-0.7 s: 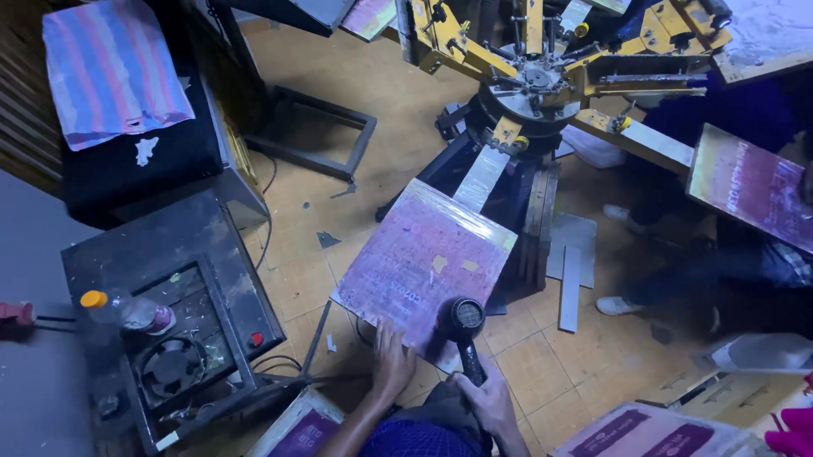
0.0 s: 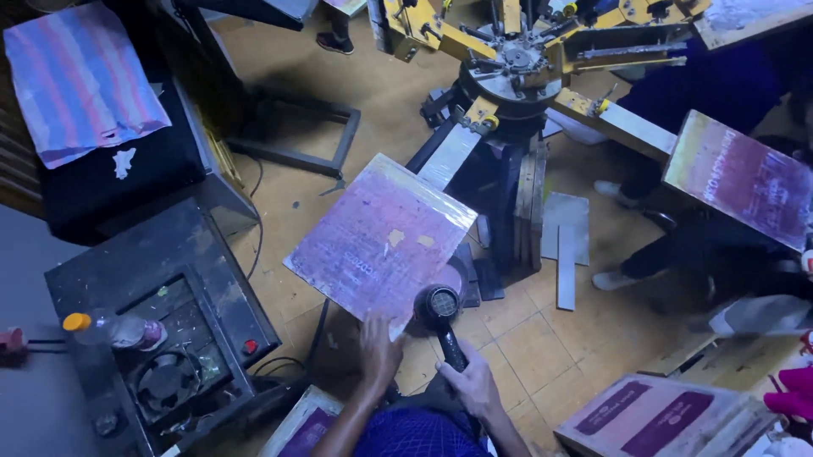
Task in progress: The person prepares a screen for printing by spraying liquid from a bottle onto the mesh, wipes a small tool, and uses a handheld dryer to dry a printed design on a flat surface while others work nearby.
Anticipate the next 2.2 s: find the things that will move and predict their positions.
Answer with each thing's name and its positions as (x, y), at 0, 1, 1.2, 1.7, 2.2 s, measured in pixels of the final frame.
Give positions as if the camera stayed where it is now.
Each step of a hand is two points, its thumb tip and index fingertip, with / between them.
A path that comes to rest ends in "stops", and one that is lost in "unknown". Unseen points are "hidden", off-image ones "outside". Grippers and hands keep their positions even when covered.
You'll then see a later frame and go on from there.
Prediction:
pink-stained square press platen: (380, 244) (338, 202) stops
left hand: (408, 334)/(386, 314) (406, 343)/(397, 321) stops

